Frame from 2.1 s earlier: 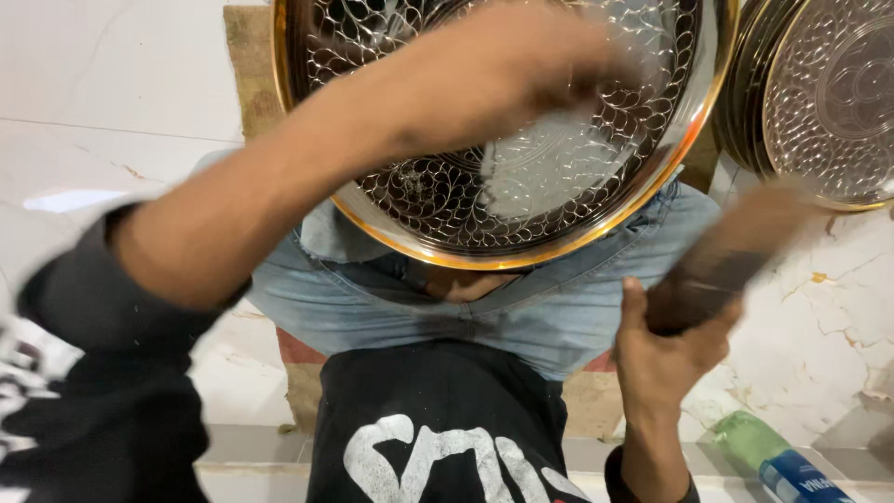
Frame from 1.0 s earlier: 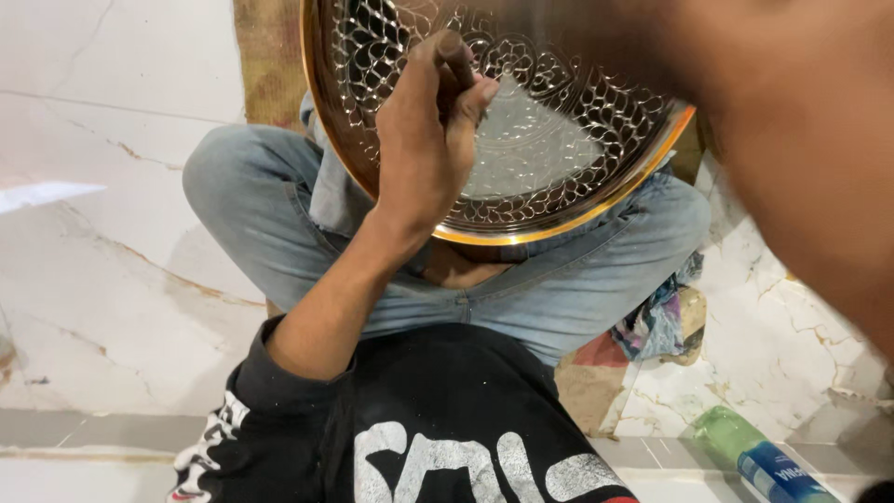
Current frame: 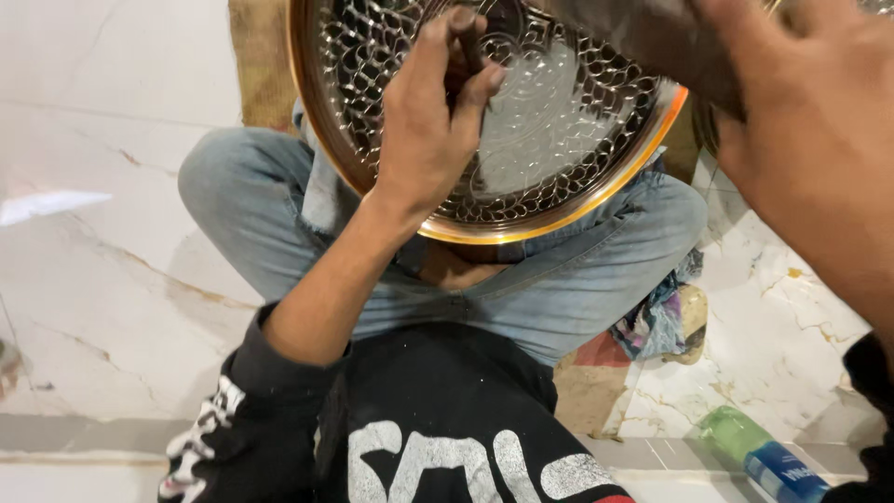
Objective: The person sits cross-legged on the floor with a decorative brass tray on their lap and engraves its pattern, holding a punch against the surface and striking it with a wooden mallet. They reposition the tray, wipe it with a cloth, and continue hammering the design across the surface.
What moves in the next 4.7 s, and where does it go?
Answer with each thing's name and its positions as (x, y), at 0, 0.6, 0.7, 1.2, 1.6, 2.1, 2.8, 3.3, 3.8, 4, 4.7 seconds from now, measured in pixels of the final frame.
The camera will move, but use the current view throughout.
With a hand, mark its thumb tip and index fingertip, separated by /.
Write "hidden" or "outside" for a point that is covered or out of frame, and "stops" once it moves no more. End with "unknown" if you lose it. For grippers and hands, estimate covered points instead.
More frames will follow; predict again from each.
metal punch: (468, 42) (541, 54) (560, 67) (568, 83) (536, 34) (513, 45) (485, 36) (581, 93) (568, 62) (572, 72) (477, 49)
wooden mallet: (657, 39) (814, 93) (699, 107) (792, 152) (725, 152) (771, 77) (825, 71) (689, 150) (787, 177) (788, 154) (647, 57)
left hand: (502, 58)/(476, 5) (529, 94)/(559, 38) (534, 101)/(570, 48) (543, 116)/(583, 66) (535, 86)/(536, 22) (521, 75)/(523, 15) (510, 74)/(494, 13) (546, 110)/(601, 73) (546, 102)/(592, 42) (541, 103)/(590, 52) (502, 76)/(472, 36)
right hand: (711, 89)/(729, 16) (735, 143)/(805, 81) (726, 179)/(797, 106) (695, 200)/(797, 125) (672, 225)/(754, 145) (732, 122)/(795, 33) (715, 103)/(765, 43) (678, 220)/(776, 152) (677, 231)/(824, 172) (702, 193)/(864, 129) (728, 115)/(738, 52)

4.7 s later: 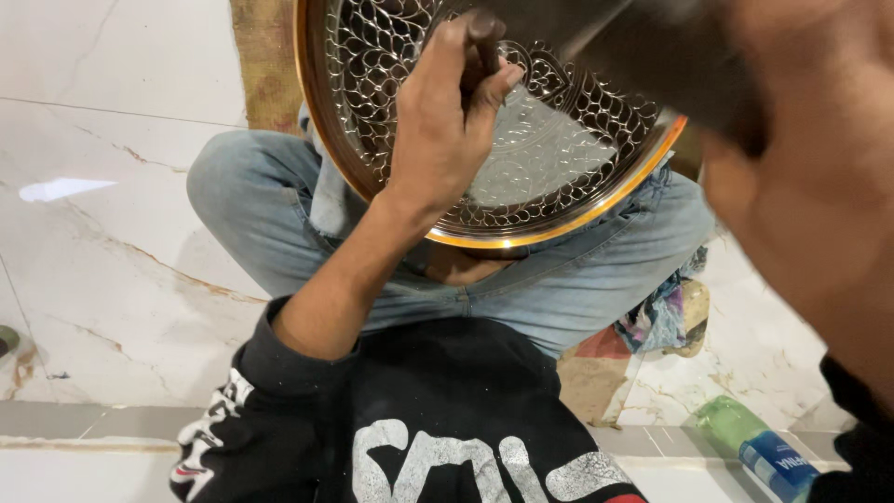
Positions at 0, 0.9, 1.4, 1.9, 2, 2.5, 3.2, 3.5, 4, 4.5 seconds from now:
metal punch: (483, 45) (589, 92) (604, 492) (596, 391) (595, 376) (591, 317) (381, 44) (544, 5) (547, 31) (473, 38)
wooden mallet: (657, 59) (800, 199) (655, 274) (658, 263) (662, 261) (615, 212) (622, 243) (762, 188) (874, 138) outside
left hand: (509, 71)/(479, 31) (549, 99)/(604, 69) (531, 468)/(577, 480) unknown
right hand: (737, 119)/(750, 56) (679, 209)/(774, 141) (607, 283)/(680, 246) (599, 279)/(672, 248) (601, 274)/(663, 248) (581, 236)/(631, 203) (586, 243)/(641, 213) (642, 235)/(730, 191) (762, 135)/(832, 88) (745, 74)/outside

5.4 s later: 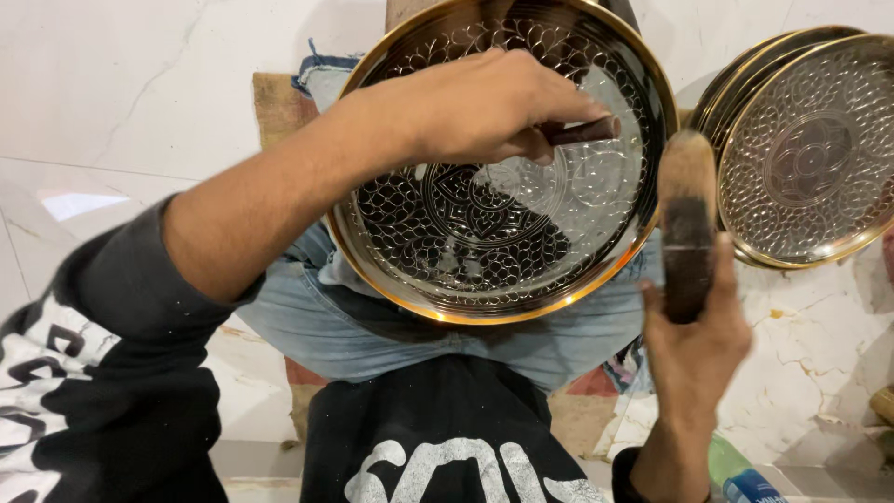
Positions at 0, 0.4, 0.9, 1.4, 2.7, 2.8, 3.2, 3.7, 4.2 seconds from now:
metal punch: (584, 133) (586, 130) (566, 106) (468, 113) (496, 106) (498, 93) (444, 103) (459, 130) (507, 100)
wooden mallet: (687, 235) (782, 213) (817, 154) (610, 88) (656, 99) (808, 109) (690, 103) (575, 99) (653, 92)
left hand: (541, 161)/(608, 122) (546, 153)/(610, 115) (551, 138)/(583, 86) (500, 122)/(477, 89) (516, 118)/(507, 69) (518, 119)/(509, 73) (496, 106)/(465, 76) (499, 120)/(471, 83) (533, 118)/(524, 78)
right hand: (646, 288)/(738, 246) (691, 247)/(784, 202) (752, 209)/(823, 142) (690, 129)/(650, 17) (733, 147)/(730, 34) (752, 163)/(746, 48) (726, 169)/(732, 79) (689, 128)/(682, 83) (741, 141)/(763, 76)

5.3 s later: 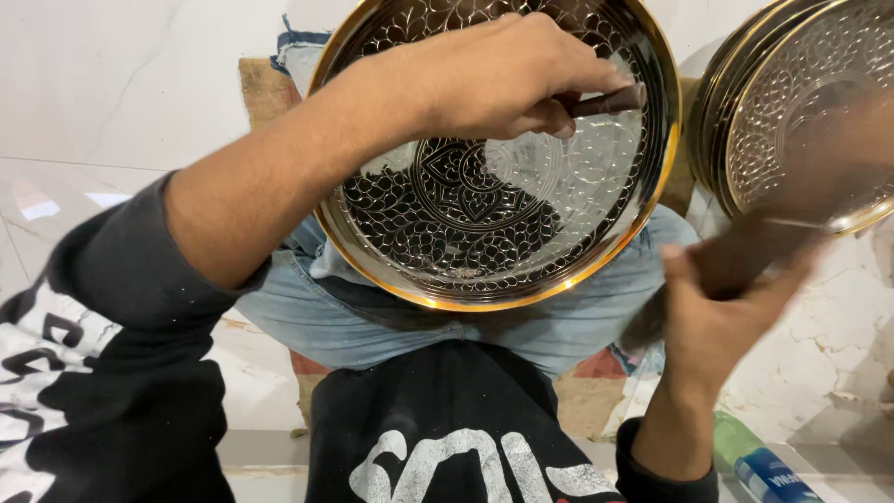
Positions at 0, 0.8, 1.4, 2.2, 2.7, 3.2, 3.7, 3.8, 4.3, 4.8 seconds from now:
metal punch: (606, 102) (569, 73) (607, 87) (600, 86) (485, 56) (443, 85) (487, 52) (474, 77) (504, 60) (556, 57)
wooden mallet: (768, 231) (742, 115) (737, 185) (729, 144) (757, 59) (810, 33) (733, 44) (604, 43) (706, 54) (694, 128)
left hand: (565, 132)/(623, 93) (556, 111)/(583, 50) (569, 121)/(629, 77) (562, 111)/(620, 62) (510, 90)/(488, 54) (488, 85)/(454, 64) (510, 80)/(497, 39) (507, 84)/(489, 53) (524, 84)/(514, 38) (541, 73)/(557, 30)
right hand: (666, 256)/(802, 233) (760, 191)/(816, 108) (682, 253)/(801, 210) (730, 210)/(837, 133) (742, 121)/(761, 19) (733, 114)/(740, 0) (730, 114)/(721, 12) (733, 121)/(723, 22) (771, 137)/(756, 37) (733, 211)/(839, 122)

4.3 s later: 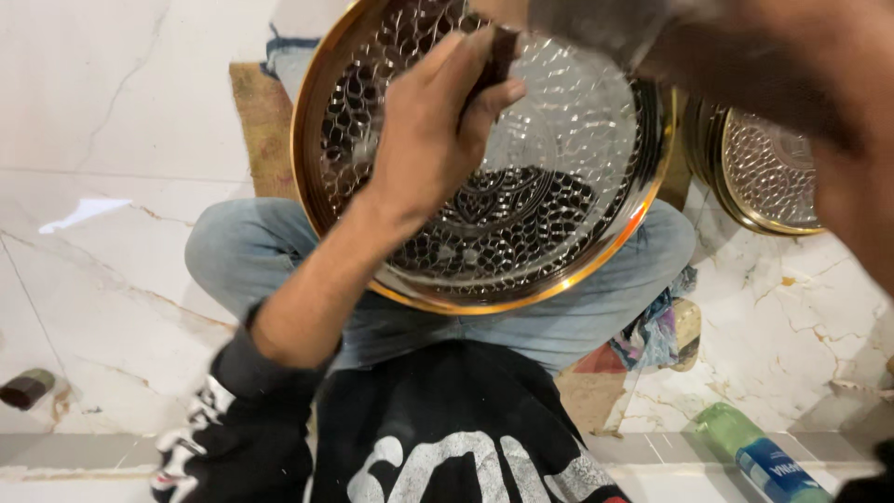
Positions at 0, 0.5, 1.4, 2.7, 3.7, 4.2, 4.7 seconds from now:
metal punch: (496, 59) (548, 55) (445, 112) (578, 112) (592, 98) (564, 70) (449, 83)
wooden mallet: (698, 49) (688, 125) (581, 79) (724, 184) (745, 175) (752, 108) (818, 68)
left hand: (517, 82)/(505, 37) (533, 71)/(549, 28) (485, 97)/(465, 73) (542, 134)/(599, 92) (558, 133)/(613, 86) (550, 105)/(574, 45) (491, 95)/(456, 64)
right hand: (764, 131)/(748, 31) (728, 205)/(832, 115) (681, 137)/(696, 31) (678, 235)/(792, 177) (694, 244)/(821, 198) (773, 208)/(805, 142) (738, 165)/(758, 126)

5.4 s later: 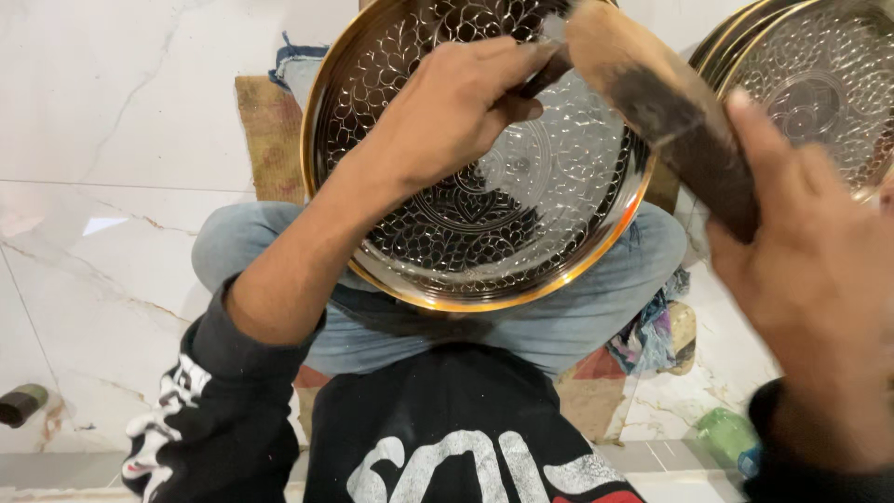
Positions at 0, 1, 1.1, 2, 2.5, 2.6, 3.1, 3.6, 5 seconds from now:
engraved brass tray: (482, 148) (488, 92) (489, 89) outside (797, 296) (771, 303) (734, 276) (768, 270) (768, 270)
engraved brass tray: (816, 106) (816, 106) (816, 106) (816, 106) (816, 106) (816, 106) (816, 106) (816, 106) outside
metal punch: (548, 73) (227, 237) (208, 255) (159, 226) (139, 156) (138, 153) hidden hidden (181, 204)
wooden mallet: (677, 129) (553, 340) stops
left hand: (542, 74)/(567, 24) (235, 220)/(208, 196) (221, 227)/(213, 207) (171, 198)/(179, 192) (138, 147)/(126, 124) (143, 144)/(132, 120) (152, 130)/(149, 119) unknown
right hand: (719, 208)/(763, 148) (509, 230)/(489, 222) (507, 214)/(488, 204) (769, 224)/(778, 225) (741, 317)/(747, 313) (726, 313)/(730, 306) (698, 292)/(705, 277) (802, 247)/(792, 250) outside

